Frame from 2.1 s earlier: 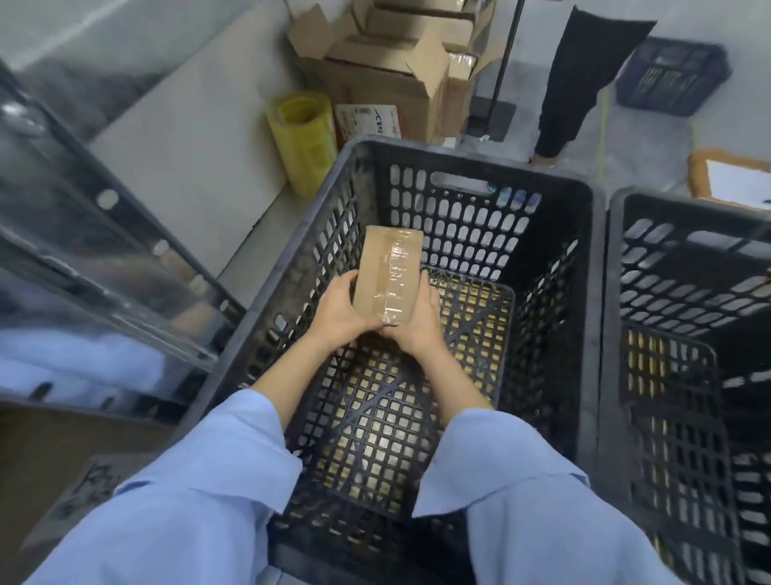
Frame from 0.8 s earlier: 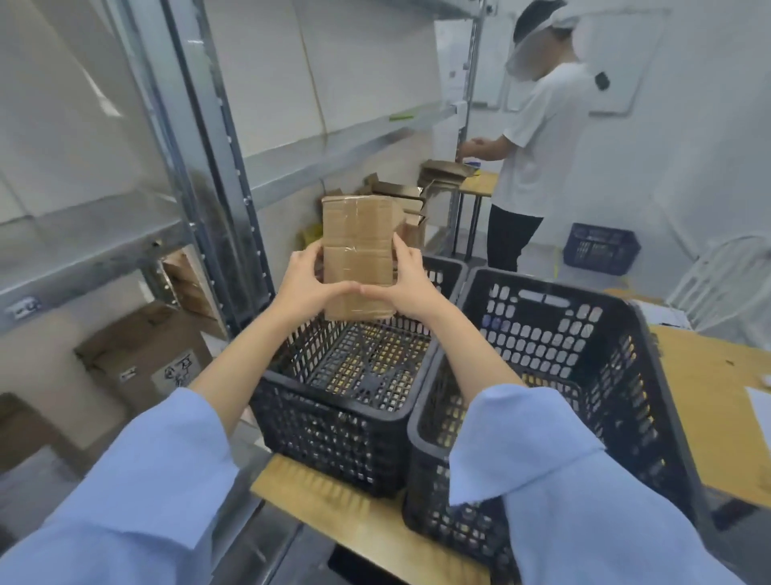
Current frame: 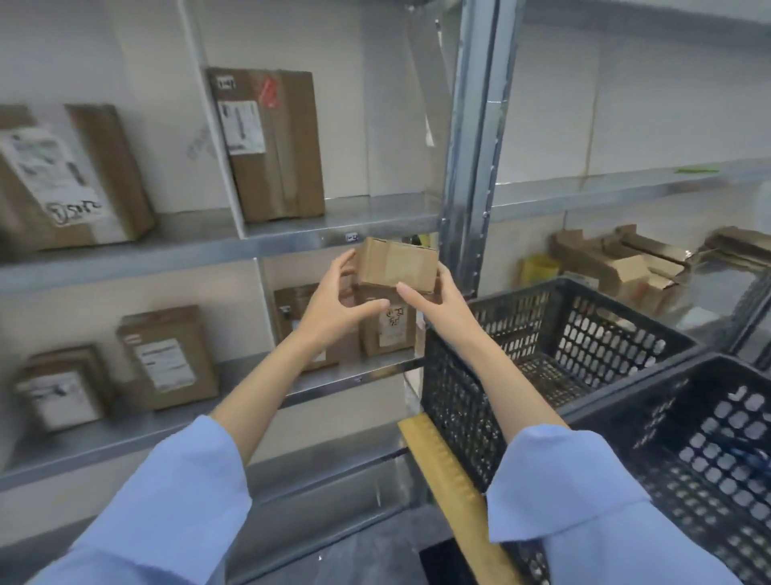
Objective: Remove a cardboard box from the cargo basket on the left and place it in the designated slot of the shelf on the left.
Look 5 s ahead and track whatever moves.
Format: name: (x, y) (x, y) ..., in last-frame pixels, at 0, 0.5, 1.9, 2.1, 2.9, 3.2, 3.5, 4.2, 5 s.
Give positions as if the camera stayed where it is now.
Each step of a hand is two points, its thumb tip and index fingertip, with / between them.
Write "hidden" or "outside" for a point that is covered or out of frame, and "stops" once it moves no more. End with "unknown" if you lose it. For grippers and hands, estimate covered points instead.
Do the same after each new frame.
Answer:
small taped cardboard box with white label marked 5082: (395, 275) (296, 282) (321, 288) (343, 259) (387, 166) (383, 167) (379, 166) stops
left hand: (390, 301)/(357, 252) (288, 326)/(256, 272) (293, 339)/(275, 279) (310, 313)/(297, 258) (308, 216)/(299, 182) (310, 216)/(300, 184) (307, 221)/(297, 189) (302, 224)/(300, 185) (311, 221)/(303, 185)
right hand: (394, 288)/(423, 259) (301, 335)/(324, 273) (313, 313)/(346, 263) (342, 285)/(368, 234) (390, 184)/(410, 148) (388, 184)/(406, 150) (385, 184)/(409, 150) (389, 206)/(397, 152) (392, 208)/(403, 158)

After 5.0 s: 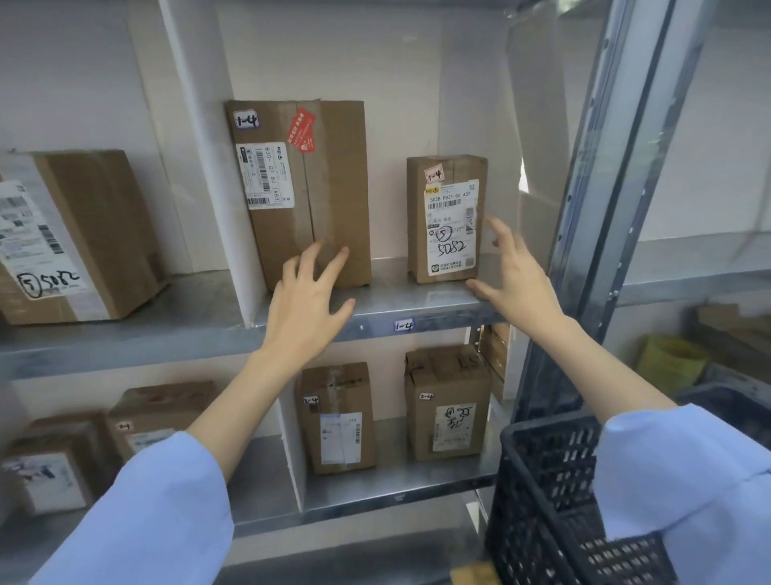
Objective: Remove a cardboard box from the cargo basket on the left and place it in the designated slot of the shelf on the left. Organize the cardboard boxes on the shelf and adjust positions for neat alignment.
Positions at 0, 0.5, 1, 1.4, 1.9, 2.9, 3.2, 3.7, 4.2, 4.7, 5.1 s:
left hand: (348, 300)/(342, 250) (359, 384)/(353, 342) (347, 417)/(339, 377) (344, 419)/(337, 380) (345, 427)/(335, 382) outside/(76, 528) outside (21, 512)/(7, 468) (51, 484)/(49, 444) (43, 487)/(42, 442) outside
right hand: (466, 283)/(487, 215) (471, 382)/(481, 338) (447, 403)/(455, 359) (458, 417)/(449, 371) (452, 415)/(448, 370) (246, 533)/(269, 452) (163, 526)/(183, 448) (171, 456)/(183, 396) (182, 446)/(191, 396) (183, 441)/(192, 391) (133, 453)/(158, 395)

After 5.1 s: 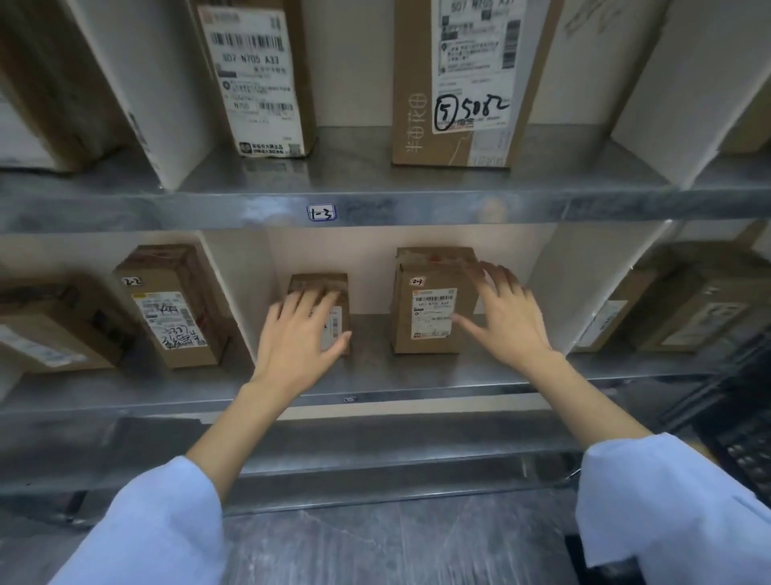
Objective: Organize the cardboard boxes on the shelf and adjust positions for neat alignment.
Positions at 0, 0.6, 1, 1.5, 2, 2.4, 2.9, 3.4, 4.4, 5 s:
left hand: (344, 330)/(330, 292) (335, 234)/(307, 142) (396, 157)/(367, 69) (419, 137)/(396, 49) (380, 127)/(352, 37) (339, 161)/(303, 94) (326, 176)/(294, 109) outside outside outside
right hand: (453, 312)/(469, 260) (500, 237)/(529, 169) (506, 157)/(555, 46) (499, 139)/(553, 17) (494, 141)/(545, 24) (493, 148)/(544, 36) (488, 156)/(534, 65) (203, 193)/(243, 84) (40, 158)/outside (39, 156)/(5, 37)

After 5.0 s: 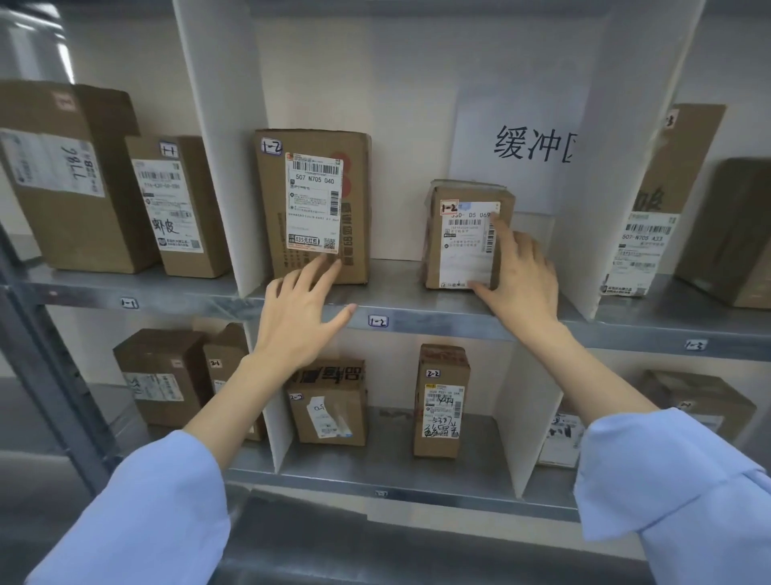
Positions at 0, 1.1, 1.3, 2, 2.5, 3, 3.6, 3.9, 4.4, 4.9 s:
wide cardboard box with red logo and 1-2 sticker: (316, 207) (322, 222) stops
left hand: (351, 302)/(337, 261) (342, 413)/(332, 384) (342, 416)/(334, 392) (340, 415)/(333, 388) (279, 431)/(277, 405) (131, 406)/(134, 375) (147, 381)/(147, 345) (152, 387)/(149, 352) (146, 384)/(147, 346) (77, 332)/(90, 311)
right hand: (472, 286)/(497, 222) (455, 420)/(466, 367) (450, 422)/(461, 364) (448, 413)/(462, 362) (340, 416)/(353, 384) (189, 420)/(201, 383) (231, 393)/(232, 341) (241, 386)/(234, 345) (233, 385)/(233, 339) (151, 342)/(173, 316)

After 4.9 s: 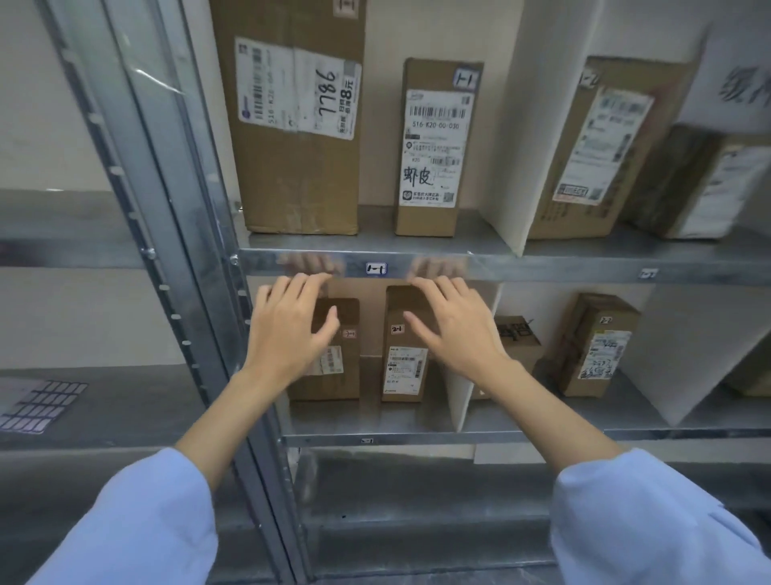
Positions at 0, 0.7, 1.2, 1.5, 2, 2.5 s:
left hand: (333, 306)/(324, 280) (327, 226)/(308, 171) (329, 224)/(304, 162) (336, 223)/(311, 164) (317, 218)/(286, 158) (326, 231)/(288, 169)
right hand: (409, 311)/(416, 281) (428, 222)/(453, 123) (429, 221)/(446, 129) (432, 224)/(448, 133) (434, 230)/(448, 145) (431, 220)/(451, 145)

